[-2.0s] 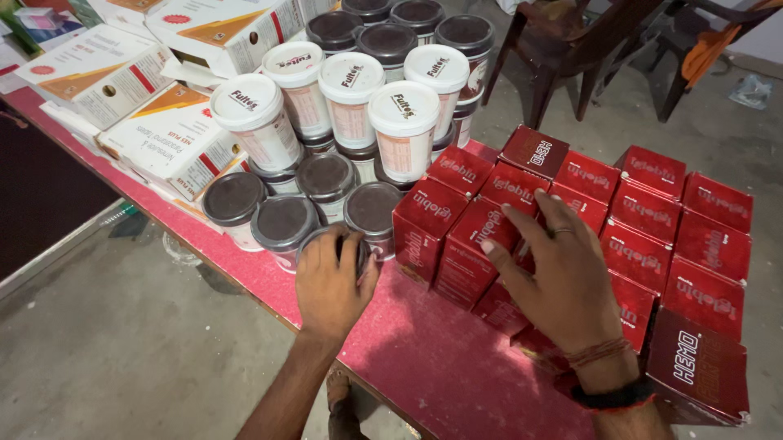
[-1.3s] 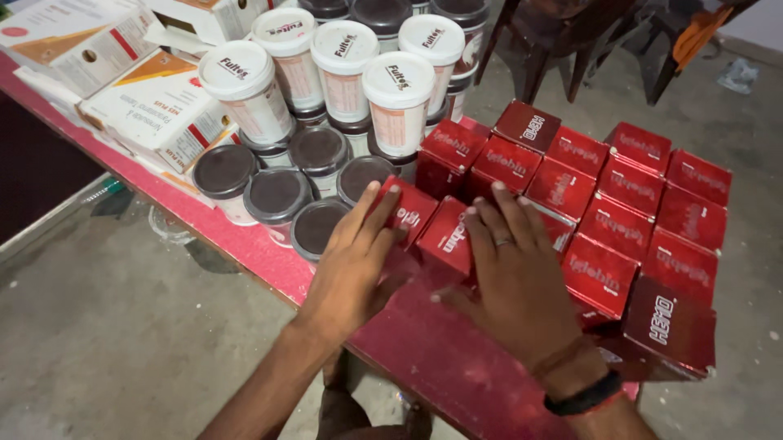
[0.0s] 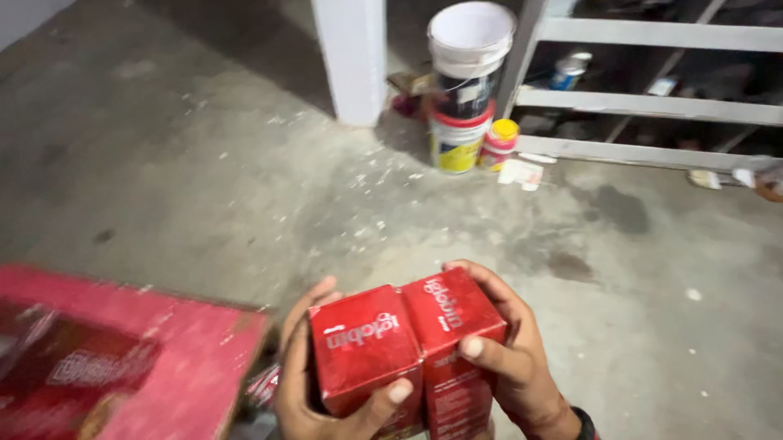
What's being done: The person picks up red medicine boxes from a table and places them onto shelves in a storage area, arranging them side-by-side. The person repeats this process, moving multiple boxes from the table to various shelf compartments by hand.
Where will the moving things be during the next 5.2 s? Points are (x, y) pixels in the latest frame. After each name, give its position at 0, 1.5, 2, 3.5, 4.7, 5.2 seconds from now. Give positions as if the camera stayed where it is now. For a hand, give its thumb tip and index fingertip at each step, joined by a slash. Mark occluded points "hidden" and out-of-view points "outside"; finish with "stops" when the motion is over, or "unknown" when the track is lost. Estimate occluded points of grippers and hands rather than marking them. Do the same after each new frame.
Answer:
red Iglobin syrup box: (366, 357) outside outside outside outside outside
red Iglobin syrup box: (454, 340) outside outside outside outside outside
left hand: (399, 379)/(338, 300) outside outside outside outside outside
right hand: (468, 341)/(451, 271) outside outside outside outside outside

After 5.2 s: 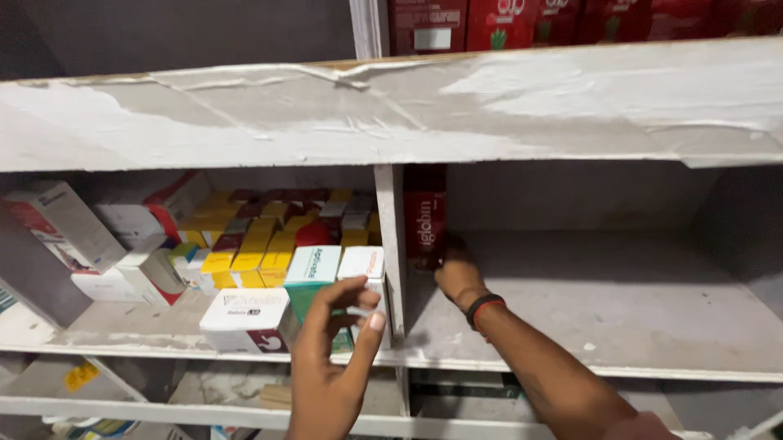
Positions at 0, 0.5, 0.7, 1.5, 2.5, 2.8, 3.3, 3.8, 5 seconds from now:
maroon Hemo Forte box: (428, 27) (428, 27) (428, 27) (460, 5) outside outside (438, 324) (470, 360) (434, 260)
red Iglobin syrup box: (499, 24) (499, 24) (499, 24) outside outside outside (670, 266) (546, 327) (508, 291)
left hand: (378, 316)/(363, 277) (415, 266)/(416, 244) (553, 159)/(542, 127) outside unknown
right hand: (430, 258)/(436, 237) (489, 216)/(497, 209) outside/(760, 70) outside unknown

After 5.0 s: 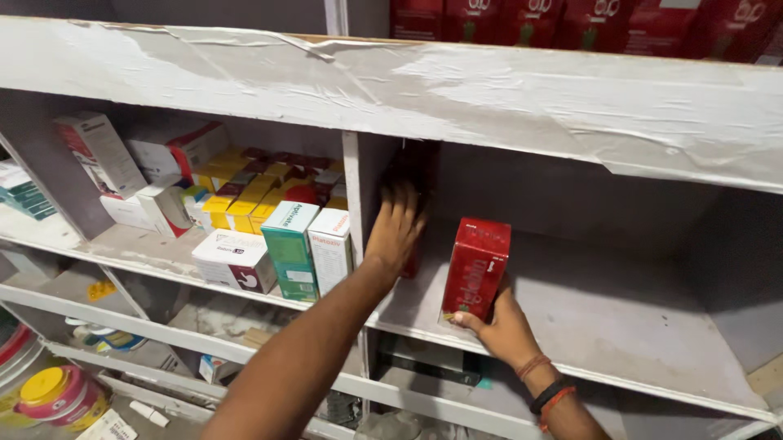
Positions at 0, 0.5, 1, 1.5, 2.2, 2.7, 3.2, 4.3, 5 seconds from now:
maroon Hemo Forte box: (412, 230) (401, 191) (401, 191) (401, 191) (401, 191) (401, 191) (401, 191) hidden hidden
red Iglobin syrup box: (475, 269) (399, 243) (384, 238) stops
red Iglobin syrup box: hidden outside outside outside outside outside hidden (428, 280) (424, 251)
red Iglobin syrup box: outside outside outside outside outside outside hidden (481, 303) (470, 181)
left hand: (410, 246)/(428, 200) (343, 230)/(365, 185) (363, 45)/outside outside outside outside unknown
right hand: (454, 318)/(481, 274) (382, 285)/(401, 264) (530, 87)/(518, 101) outside outside outside unknown

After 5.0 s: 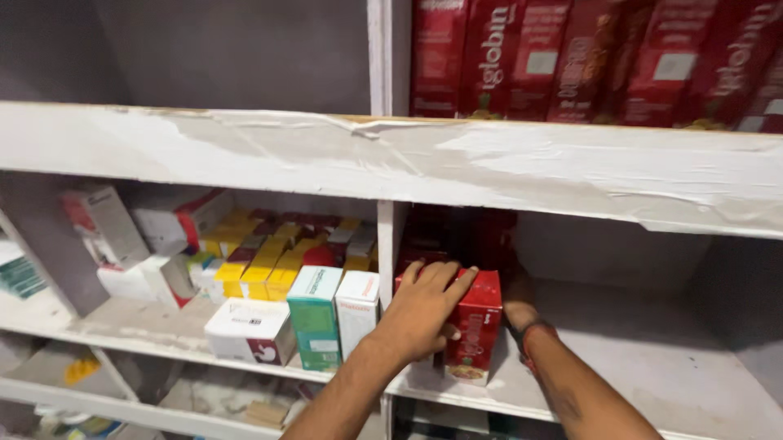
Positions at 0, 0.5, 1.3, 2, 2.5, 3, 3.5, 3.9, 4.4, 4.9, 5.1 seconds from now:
red Iglobin syrup box: (473, 324) (477, 319) (471, 264) (481, 251) (481, 251) (481, 251) (481, 251) hidden hidden hidden hidden
red Iglobin syrup box: (493, 241) (467, 233) hidden hidden hidden hidden hidden hidden hidden hidden hidden
red Iglobin syrup box: (489, 59) (489, 59) (489, 59) (495, 71) (500, 79) (501, 82) (635, 9) (623, 318) (494, 340) (462, 296) (464, 294)
red Iglobin syrup box: (667, 61) (667, 61) (667, 61) (667, 61) (678, 65) (700, 63) outside outside (548, 383) (526, 347) (528, 339)
left hand: (456, 339)/(474, 271) (454, 337)/(471, 269) (438, 331)/(471, 259) (662, 8)/outside (533, 46)/(541, 0) (503, 70)/outside (585, 54)/outside (616, 434)/(764, 160) (496, 389)/(518, 282) (448, 287)/(467, 243) (459, 289)/(457, 247)
right hand: (477, 291)/(484, 273) (492, 280)/(477, 277) (476, 304)/(468, 289) outside (679, 41)/outside (680, 100)/outside outside outside (532, 397)/(556, 310) (514, 371)/(565, 286) (507, 395)/(545, 325)

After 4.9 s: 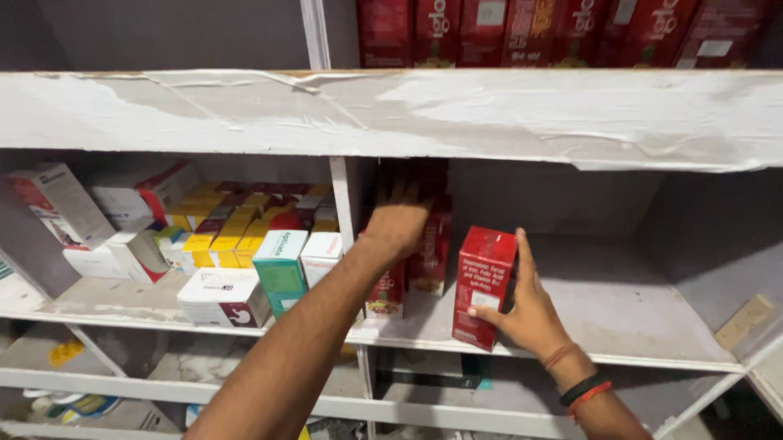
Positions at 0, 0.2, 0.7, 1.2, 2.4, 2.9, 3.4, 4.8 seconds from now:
red Iglobin syrup box: (483, 287) (489, 282) (430, 272) (447, 246) stops
red Iglobin syrup box: (661, 33) (661, 33) (661, 33) (661, 33) outside outside hidden (497, 290)
maroon Hemo Forte box: (722, 34) (722, 34) (722, 34) (722, 34) (765, 28) outside outside (563, 297)
left hand: (416, 239)/(433, 197) (425, 240)/(424, 200) (443, 206)/(416, 191) (616, 62)/(605, 46) outside outside unknown
right hand: (472, 309)/(520, 231) (469, 332)/(505, 270) (426, 316)/(429, 285) (743, 17)/(723, 23) outside outside unknown

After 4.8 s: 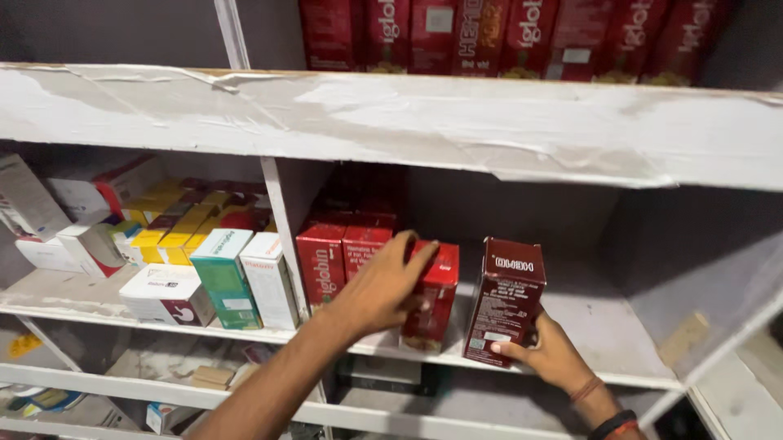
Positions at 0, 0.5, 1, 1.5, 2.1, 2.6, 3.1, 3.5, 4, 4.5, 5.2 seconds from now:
red Iglobin syrup box: (431, 293) (434, 284) (432, 287) (429, 231) (428, 217) stops
maroon Hemo Forte box: (504, 302) (437, 207) (429, 197) hidden hidden hidden hidden hidden hidden hidden hidden
red Iglobin syrup box: (628, 42) (628, 42) (628, 42) (628, 42) (628, 42) (628, 42) (628, 42) (634, 34) (639, 30) (666, 12) outside
red Iglobin syrup box: (685, 43) (685, 43) (685, 43) (685, 43) (685, 43) (685, 43) (685, 43) (698, 26) (702, 12) (735, 11) outside
left hand: (422, 303)/(434, 237) (412, 274)/(426, 232) (420, 291)/(427, 236) (370, 276)/(362, 235) (409, 156)/(402, 136) outside (580, 12)/outside outside (686, 15)/outside outside unknown
right hand: (494, 345)/(505, 298) (436, 255)/(440, 233) (441, 321)/(440, 274) (427, 264)/(436, 248) (501, 203)/(491, 195) outside outside outside outside (778, 15)/outside outside

